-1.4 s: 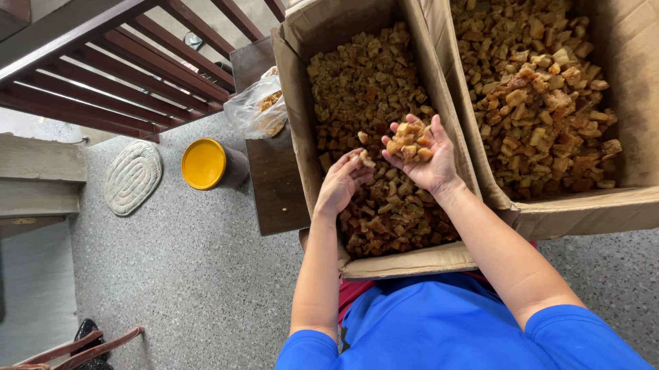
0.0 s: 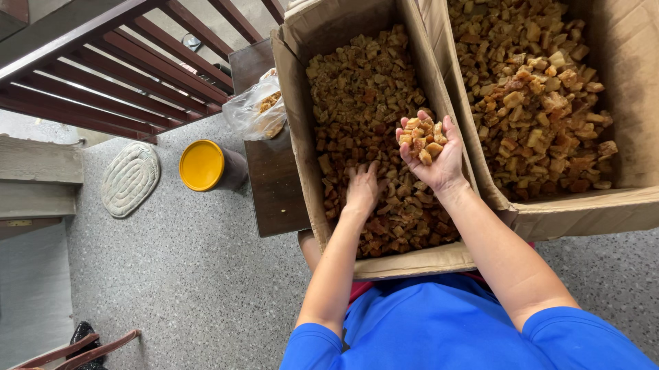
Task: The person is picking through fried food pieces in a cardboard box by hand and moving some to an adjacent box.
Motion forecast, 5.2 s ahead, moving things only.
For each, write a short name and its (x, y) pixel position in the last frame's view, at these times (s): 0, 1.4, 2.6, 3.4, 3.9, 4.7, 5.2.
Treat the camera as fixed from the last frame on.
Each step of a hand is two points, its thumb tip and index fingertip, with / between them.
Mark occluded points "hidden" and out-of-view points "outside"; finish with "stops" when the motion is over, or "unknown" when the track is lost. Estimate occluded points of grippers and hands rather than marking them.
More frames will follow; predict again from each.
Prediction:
handful of fried food pieces: (423, 139) (410, 157) (417, 146) stops
left hand: (385, 181)/(375, 160) (395, 161)/(416, 132) (373, 176)/(367, 155) (406, 162)/(403, 152) (414, 158)/(408, 119) (374, 141)/(368, 121) (364, 176)/(367, 163)
right hand: (449, 116)/(423, 114) (426, 125)/(396, 130) (433, 120)/(414, 119) (436, 122)/(407, 122) (429, 123)/(399, 130) (436, 119)/(413, 117) (438, 121)/(417, 117)

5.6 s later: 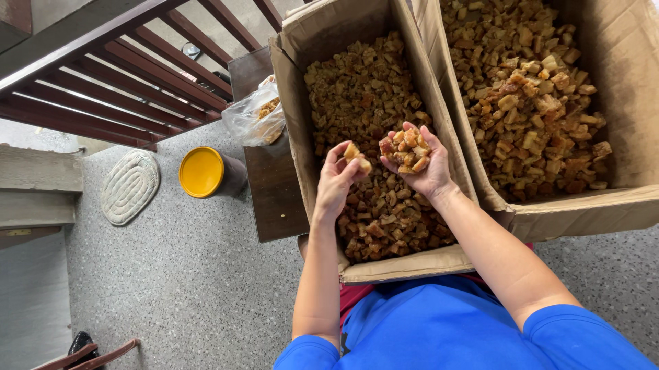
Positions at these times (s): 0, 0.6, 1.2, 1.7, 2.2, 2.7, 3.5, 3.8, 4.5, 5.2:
handful of fried food pieces: (407, 150) (409, 150) (443, 132) (497, 13) hidden hidden hidden hidden hidden hidden
handful of fried food pieces: hidden hidden hidden hidden hidden hidden (359, 183) (363, 177) (373, 170) (387, 171)
left hand: (357, 158)/(351, 141) (377, 140)/(378, 125) (348, 152)/(350, 145) (338, 160)/(340, 156) (317, 140)/(312, 129) (365, 146)/(329, 141) (366, 185)/(353, 172) (348, 159)/(369, 150) (348, 162)/(354, 155) (361, 147)/(388, 146)
right hand: (424, 126)/(407, 124) (429, 125)/(409, 124) (469, 105)/(447, 103) outside (420, 101)/(417, 108) (408, 137)/(406, 137) (406, 138)/(404, 138) (405, 136)/(390, 142) (396, 159)/(380, 141) (401, 137)/(378, 156)

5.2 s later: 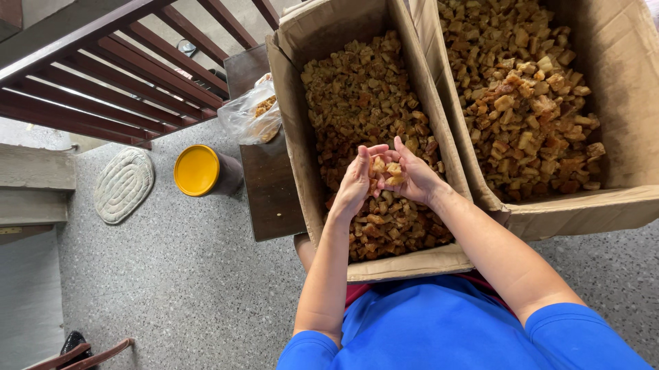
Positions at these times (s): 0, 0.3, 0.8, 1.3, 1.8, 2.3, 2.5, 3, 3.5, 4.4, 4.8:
handful of fried food pieces: (386, 172) (388, 172) (387, 165) (412, 151) (416, 150) (396, 165) (394, 165) (392, 170) (392, 170) (387, 167) (386, 165)
left hand: (361, 148)/(387, 146) (366, 153)/(381, 140) (346, 138)/(356, 130) (359, 147)/(352, 130) (380, 195)/(373, 184) (395, 165)/(391, 141) (374, 151)/(382, 141) (388, 170)/(384, 148) (389, 171)/(384, 149) (385, 167)/(377, 153) (382, 171)/(377, 152)
right hand: (401, 137)/(377, 156) (403, 133)/(375, 152) (406, 135)/(379, 147) (431, 119)/(406, 129) (435, 121)/(415, 128) (410, 131)/(383, 144) (404, 133)/(383, 146) (391, 148)/(383, 154) (390, 148)/(389, 160) (385, 153)/(375, 163) (384, 154)/(372, 165)

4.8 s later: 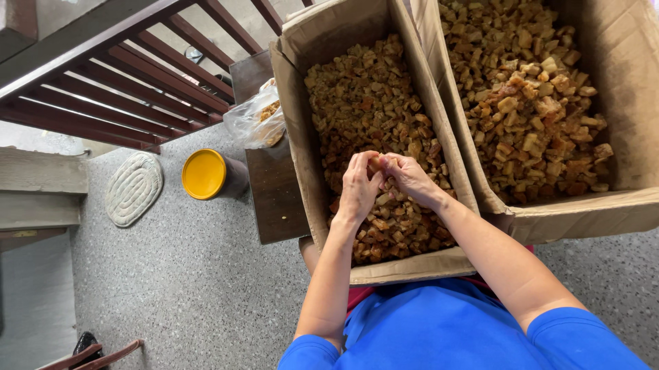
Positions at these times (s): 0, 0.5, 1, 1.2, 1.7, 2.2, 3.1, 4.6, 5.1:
handful of fried food pieces: (385, 168) (393, 170) (398, 162) (401, 160) (400, 164) (393, 164) hidden hidden hidden
handful of fried food pieces: hidden hidden hidden hidden hidden hidden (385, 150) (397, 149) (429, 134)
left hand: (381, 173)/(375, 154) (390, 172)/(384, 159) (360, 148)/(367, 142) (384, 153)/(386, 142) (386, 146)/(386, 128) (349, 145)/(358, 135) (372, 154)/(377, 142) (371, 156)/(370, 140) (364, 164)/(356, 148)
right hand: (382, 157)/(371, 168) (390, 147)/(381, 165) (414, 132)/(387, 141) (414, 131)/(387, 137) (410, 133)/(384, 139) (391, 156)/(388, 151) (488, 117)/(484, 109) (412, 132)/(398, 142) (428, 104)/(423, 120)

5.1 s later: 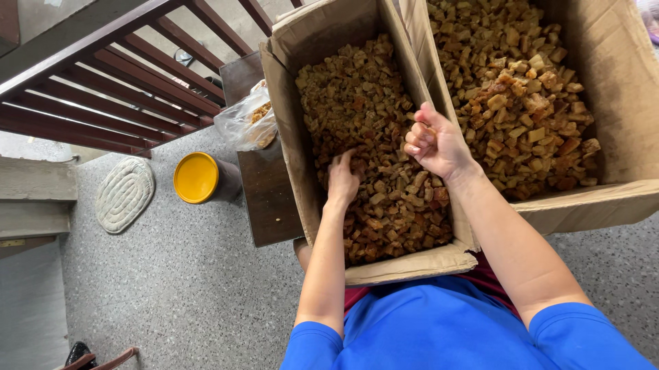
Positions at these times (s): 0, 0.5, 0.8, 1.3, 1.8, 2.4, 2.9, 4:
handful of fried food pieces: (424, 134) (420, 114) (423, 125) (407, 145) (378, 171) (386, 172) (385, 166) (394, 159)
left hand: (361, 165)/(352, 149) (403, 151)/(398, 139) (445, 212)/(438, 163) (389, 169)/(382, 150) (357, 164)/(360, 147) (356, 161)/(356, 149) (379, 169)/(380, 165) (360, 157)/(369, 145)
right hand: (423, 104)/(418, 120) (429, 85)/(411, 95) (423, 101)/(413, 107) (408, 126)/(403, 128) (389, 143)/(377, 153) (393, 139)/(373, 154) (396, 136)/(376, 154) (414, 131)/(388, 144)

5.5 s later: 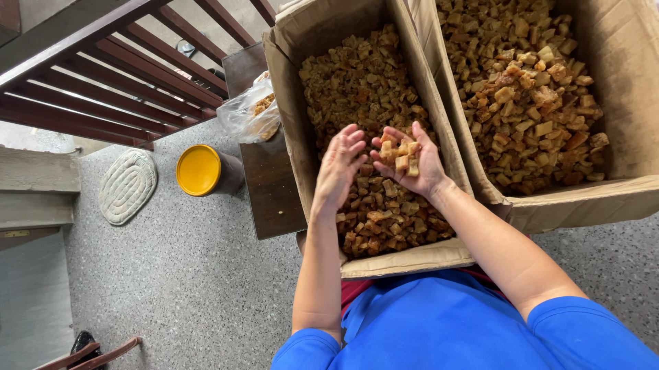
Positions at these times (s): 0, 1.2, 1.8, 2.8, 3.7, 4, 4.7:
handful of fried food pieces: (399, 155) (405, 151) (391, 172) (397, 160) (395, 168) stops
left hand: (343, 140)/(353, 127) (355, 159)/(367, 154) (371, 171)/(364, 158) (363, 157)/(371, 152) (377, 147)/(387, 140) (356, 145)/(362, 139) (376, 134)/(396, 130)
right hand: (420, 121)/(387, 128) (420, 122)/(395, 128) (386, 151)/(375, 155) (400, 137)/(386, 135) (403, 130)/(373, 147) (399, 135)/(377, 146) (403, 132)/(379, 150)

